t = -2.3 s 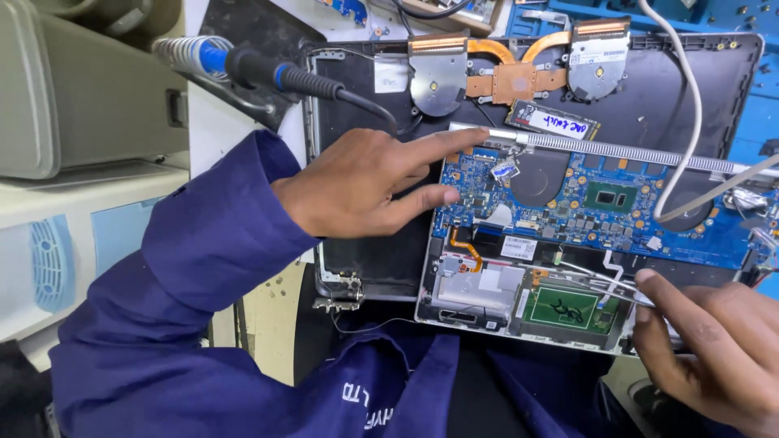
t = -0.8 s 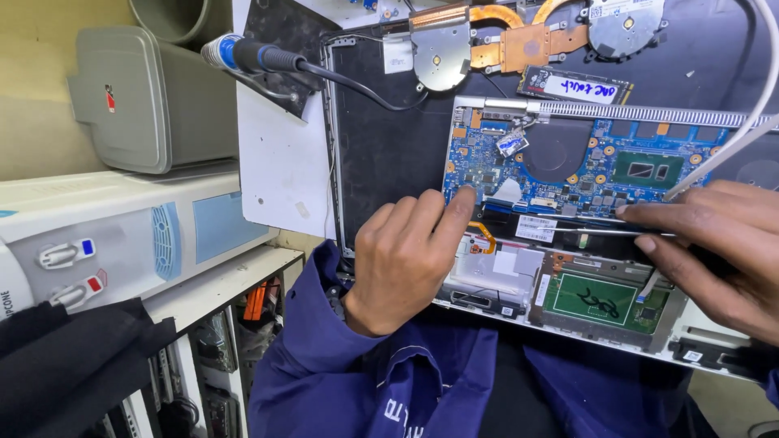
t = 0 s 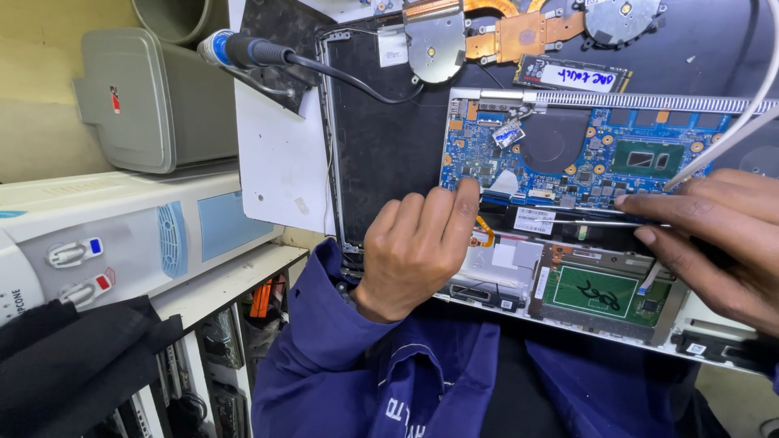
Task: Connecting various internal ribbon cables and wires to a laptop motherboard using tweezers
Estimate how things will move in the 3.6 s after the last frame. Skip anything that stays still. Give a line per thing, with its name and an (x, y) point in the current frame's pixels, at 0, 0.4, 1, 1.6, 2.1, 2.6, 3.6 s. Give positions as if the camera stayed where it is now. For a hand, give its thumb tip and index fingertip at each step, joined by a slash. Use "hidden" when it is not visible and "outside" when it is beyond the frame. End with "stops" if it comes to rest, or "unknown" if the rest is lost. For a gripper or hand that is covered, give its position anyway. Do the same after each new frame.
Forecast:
metal tweezers: (602, 218) (596, 212) (578, 260) (579, 237) (540, 256) (557, 249) (523, 227)
orange ribbon cable: (486, 227) (486, 227) (486, 227) (486, 227) (486, 227) (483, 213) (486, 209)
left hand: (462, 181)/(466, 184) (435, 225)/(441, 203) (470, 223)/(459, 180) (467, 213)/(455, 187) (466, 216)/(450, 184) (467, 217)/(449, 184) (462, 208)/(448, 180)
right hand: (642, 234)/(620, 199) (654, 229)/(628, 193) (620, 290)/(552, 279) (575, 291)/(539, 264) (532, 259)/(511, 227) (534, 253)/(514, 222) (512, 233)/(515, 225)

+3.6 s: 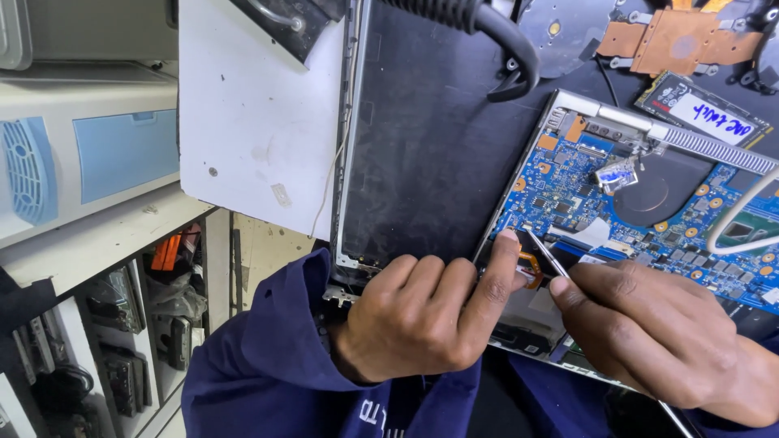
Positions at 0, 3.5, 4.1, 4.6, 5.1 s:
metal tweezers: (584, 302) hidden (652, 346) (619, 417) (622, 364)
orange ribbon cable: (531, 260) (525, 280) stops
left hand: (528, 275)/(509, 230) (531, 269)/(505, 255) (532, 306)/(519, 259) (494, 435)/(507, 384) (506, 338)/(513, 284)

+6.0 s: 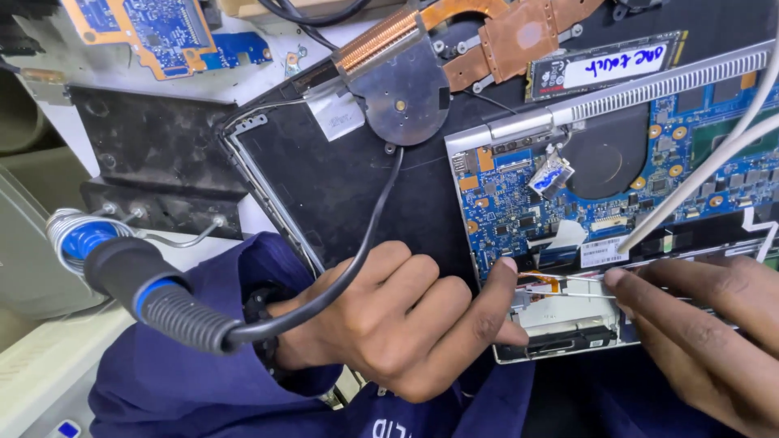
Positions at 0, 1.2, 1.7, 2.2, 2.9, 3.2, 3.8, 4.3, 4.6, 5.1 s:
metal tweezers: (602, 287) (584, 279) (584, 282) stops
right hand: (637, 322)/(608, 269) (615, 319)/(585, 268) (622, 335)/(577, 273) (612, 330)/(572, 272) (615, 332)/(573, 271) (621, 336)/(577, 271) (617, 333)/(579, 275) (618, 328)/(581, 275) (619, 330)/(582, 277) (619, 334)/(582, 278)

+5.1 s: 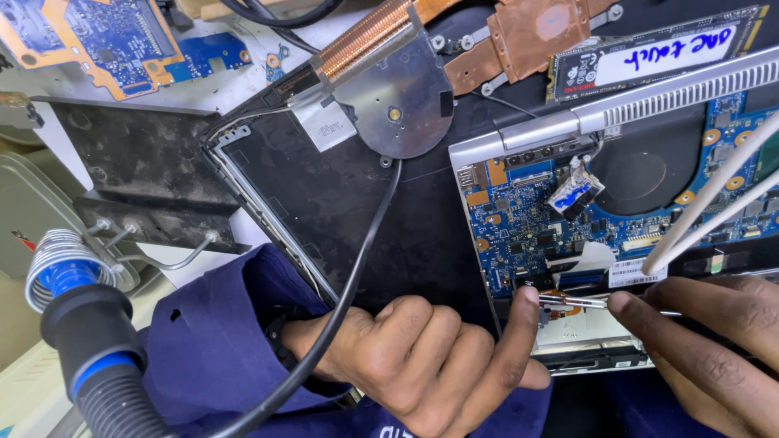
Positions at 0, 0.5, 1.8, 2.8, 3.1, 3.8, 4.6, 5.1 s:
metal tweezers: (609, 303) (608, 304) (611, 302) (620, 307) (606, 298) (590, 276) (595, 278) (651, 330)
orange ribbon cable: (555, 294) (553, 293) (556, 296) (544, 291) (533, 294) (528, 291) (539, 297) (535, 313)
left hand: (553, 378)/(532, 290) (551, 375)/(525, 285) (550, 364)/(530, 280) (541, 355)/(513, 278) (526, 324)/(500, 262) (478, 273)/(494, 245) (489, 289)/(511, 262) (501, 323)/(513, 264)
right hand: (651, 360)/(611, 296) (658, 359)/(615, 294) (655, 362)/(610, 289) (667, 353)/(634, 293) (638, 339)/(614, 284) (644, 318)/(608, 267) (640, 312)/(607, 269) (676, 329)/(647, 290)

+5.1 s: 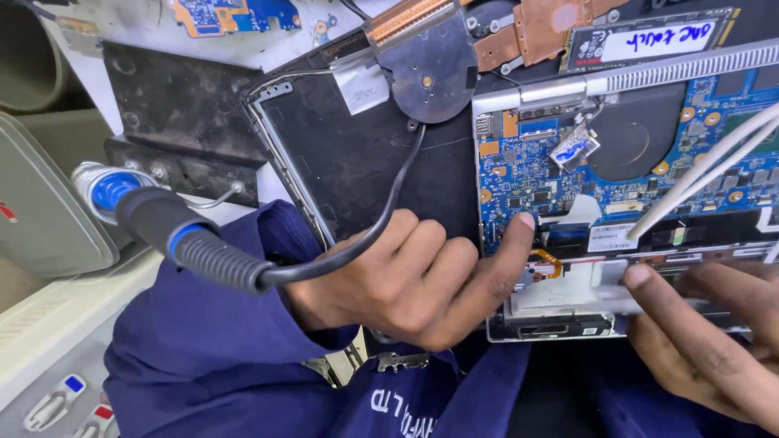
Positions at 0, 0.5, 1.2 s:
metal tweezers: (633, 301) (608, 335) (624, 325)
wide white ribbon cable: (583, 211) (581, 221) (579, 235)
left hand: (518, 264)/(530, 217) (585, 213)/(562, 190) (585, 256)/(571, 248)
right hand: (653, 303)/(632, 263) (589, 279)/(580, 215) (642, 318)/(607, 234)

